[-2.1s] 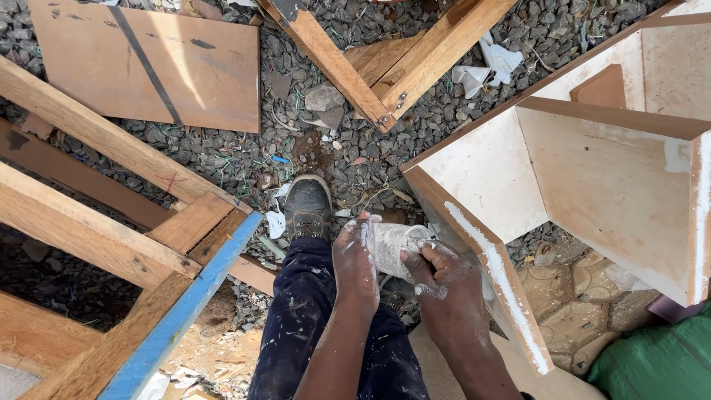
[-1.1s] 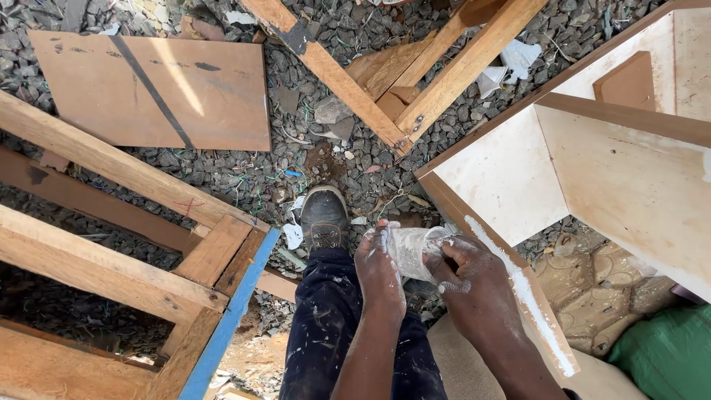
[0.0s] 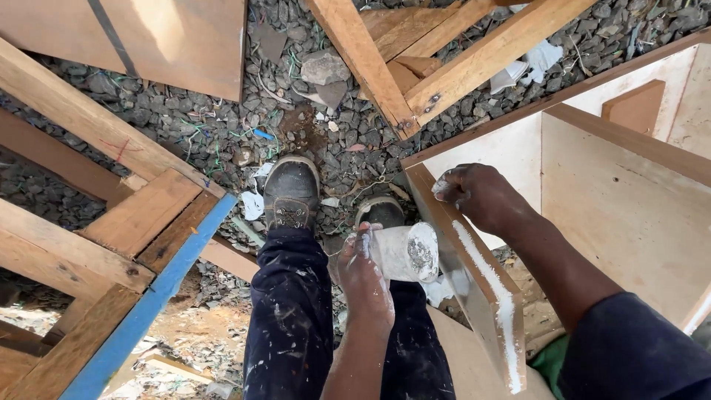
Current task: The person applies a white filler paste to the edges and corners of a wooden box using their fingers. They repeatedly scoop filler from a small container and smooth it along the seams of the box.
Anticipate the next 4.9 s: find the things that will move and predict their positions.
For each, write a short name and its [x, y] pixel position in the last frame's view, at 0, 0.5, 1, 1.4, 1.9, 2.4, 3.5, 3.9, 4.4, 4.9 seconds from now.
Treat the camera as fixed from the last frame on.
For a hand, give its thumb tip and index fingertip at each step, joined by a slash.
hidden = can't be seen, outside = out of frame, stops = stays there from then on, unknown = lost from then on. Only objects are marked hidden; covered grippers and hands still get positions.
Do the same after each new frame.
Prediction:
small filler-coated scraper: [441, 188] [433, 189] [450, 227] [445, 164] [426, 154] [418, 156] [414, 161] [419, 169] [445, 206] [416, 163]
left hand: [363, 241]/[355, 236] [353, 236]/[348, 233] [356, 229]/[347, 235] [362, 220]/[358, 227] [362, 230]/[366, 223] [362, 231]/[366, 222] [359, 227]/[368, 220] [358, 226]/[362, 219] [352, 224]/[355, 214] [353, 228]/[348, 223]
right hand: [458, 200]/[442, 199] [462, 203]/[437, 197] [473, 238]/[457, 237] [453, 175]/[444, 173] [432, 159]/[426, 156] [416, 160]/[422, 155] [428, 166]/[418, 163] [442, 184]/[425, 177] [473, 209]/[446, 215] [437, 172]/[420, 172]

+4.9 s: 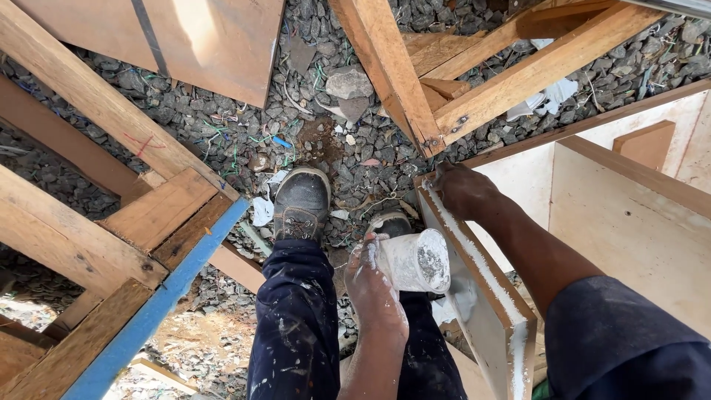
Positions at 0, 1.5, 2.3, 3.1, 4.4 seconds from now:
small plastic cup of white filler: [414, 262] [429, 282] [445, 279] outside outside
small filler-coated scraper: [430, 183] [506, 335] hidden hidden hidden
left hand: [371, 243]/[364, 238] [389, 240]/[410, 241] [442, 230]/[437, 231] outside outside
right hand: [451, 194]/[433, 193] [484, 336]/[487, 315] [479, 307]/[467, 318] outside outside

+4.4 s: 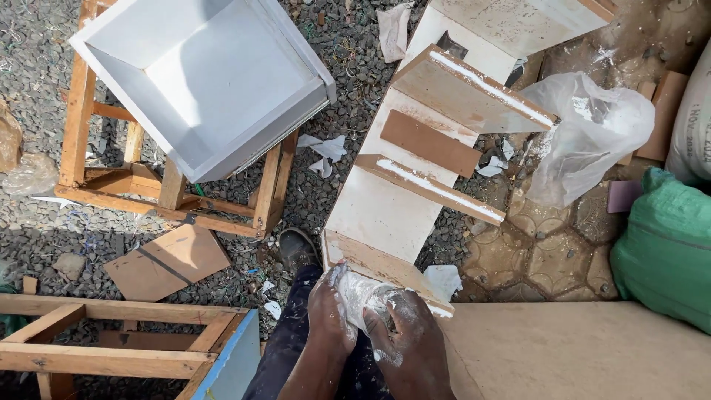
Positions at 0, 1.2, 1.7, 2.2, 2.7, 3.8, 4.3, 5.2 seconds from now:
small plastic cup of white filler: [362, 298] [391, 293] [421, 324] [457, 331] [441, 313] [451, 292] [449, 293] [457, 291]
small filler-coated scraper: hidden hidden hidden [487, 347] [485, 346] [445, 304] [454, 317] [440, 294]
left hand: [328, 277]/[334, 282] [382, 261]/[384, 268] [415, 297]/[416, 304] [461, 306]/[459, 312] [444, 294]/[446, 285] [458, 277]/[452, 275] [454, 272]/[449, 273] [465, 280]/[454, 276]
right hand: [374, 308]/[378, 302] [416, 298]/[408, 300] [466, 336]/[455, 345] [485, 347]/[479, 363] [485, 345]/[479, 362] [450, 310]/[442, 306] [459, 322]/[449, 319] [440, 298]/[435, 296]

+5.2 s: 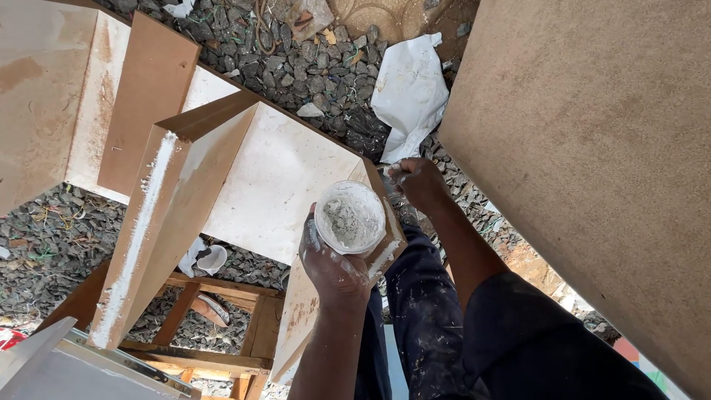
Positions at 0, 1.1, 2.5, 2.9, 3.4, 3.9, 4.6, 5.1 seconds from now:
small plastic cup of white filler: [349, 219] [356, 218] [335, 176] [343, 177] [337, 183] [344, 185] [291, 277] [330, 270]
small filler-coated scraper: [391, 171] [404, 221] [378, 164] [384, 177] [372, 159] [366, 182] [335, 289] [311, 311]
left hand: [322, 212]/[328, 201] [319, 215]/[329, 201] [313, 187]/[318, 176] [315, 184]/[319, 177] [305, 186]/[310, 180] [307, 189]/[312, 180] [307, 280]/[231, 299] [273, 231]/[297, 254]
right hand: [395, 177]/[392, 180] [421, 223]/[414, 220] [382, 171]/[383, 182] [396, 178]/[389, 186] [385, 167]/[375, 168] [397, 205]/[387, 207] [318, 312]/[361, 344] [311, 353]/[320, 327]

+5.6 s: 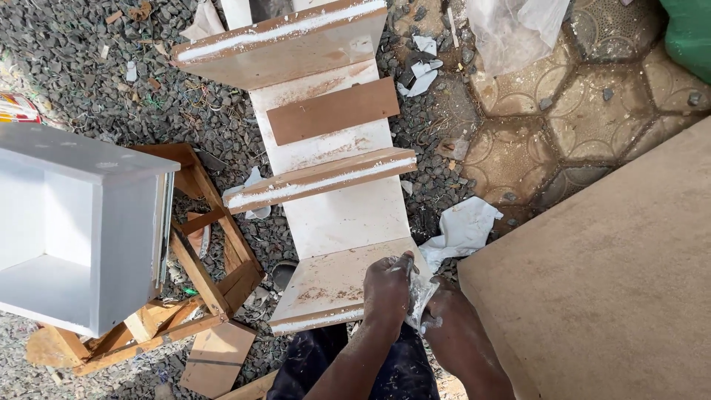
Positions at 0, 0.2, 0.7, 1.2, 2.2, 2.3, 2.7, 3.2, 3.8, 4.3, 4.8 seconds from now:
small plastic cup of white filler: [418, 298] [411, 302] [362, 292] [264, 293] [221, 268] [231, 264] [256, 249] [253, 241] [247, 228] [244, 221] [250, 225]
small filler-coated scraper: [426, 284] [415, 287] [386, 296] [264, 297] [172, 276] [191, 269] [234, 241] [230, 215] [227, 190] [268, 177] [279, 178]
left hand: [409, 252]/[401, 282] [398, 257]/[397, 283] [333, 264]/[345, 276] [238, 259]/[257, 266] [185, 256]/[216, 260] [199, 252]/[228, 254] [226, 249]/[253, 241] [231, 250]/[252, 238] [221, 237]/[250, 232] [228, 230]/[243, 217] [235, 234]/[246, 224]
right hand: [426, 308]/[413, 307] [414, 309]/[397, 300] [359, 311]/[383, 306] [246, 303]/[272, 325] [163, 288]/[184, 305] [181, 279]/[206, 281] [237, 251]/[249, 257] [223, 252]/[233, 252] [229, 190]/[236, 191] [272, 180]/[273, 174] [277, 171]/[284, 175]

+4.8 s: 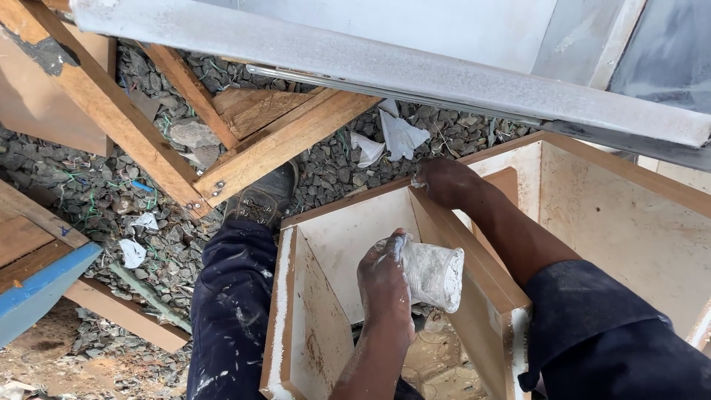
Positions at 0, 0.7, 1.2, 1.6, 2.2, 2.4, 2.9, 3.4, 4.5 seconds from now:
small plastic cup of white filler: [431, 274] [422, 272] [411, 289] [398, 284] [404, 287] [410, 276] [415, 279] [411, 278] [418, 272]
small filler-coated scraper: [418, 181] [450, 209] [496, 299] hidden hidden hidden hidden hidden hidden
left hand: [399, 232]/[408, 234] [386, 232]/[390, 230] [383, 233]/[401, 247] [388, 237]/[389, 232] [400, 232]/[392, 234] [395, 226]/[392, 240] [402, 228]/[405, 235] [395, 231]/[393, 236] [394, 223]/[404, 231]
right hand: [432, 186]/[419, 185] [471, 220]/[451, 223] [500, 329]/[482, 319] [399, 323]/[404, 314] [429, 314]/[441, 326] [437, 304]/[437, 296] [436, 291]/[436, 314] [433, 288]/[435, 318] [455, 282]/[480, 315]

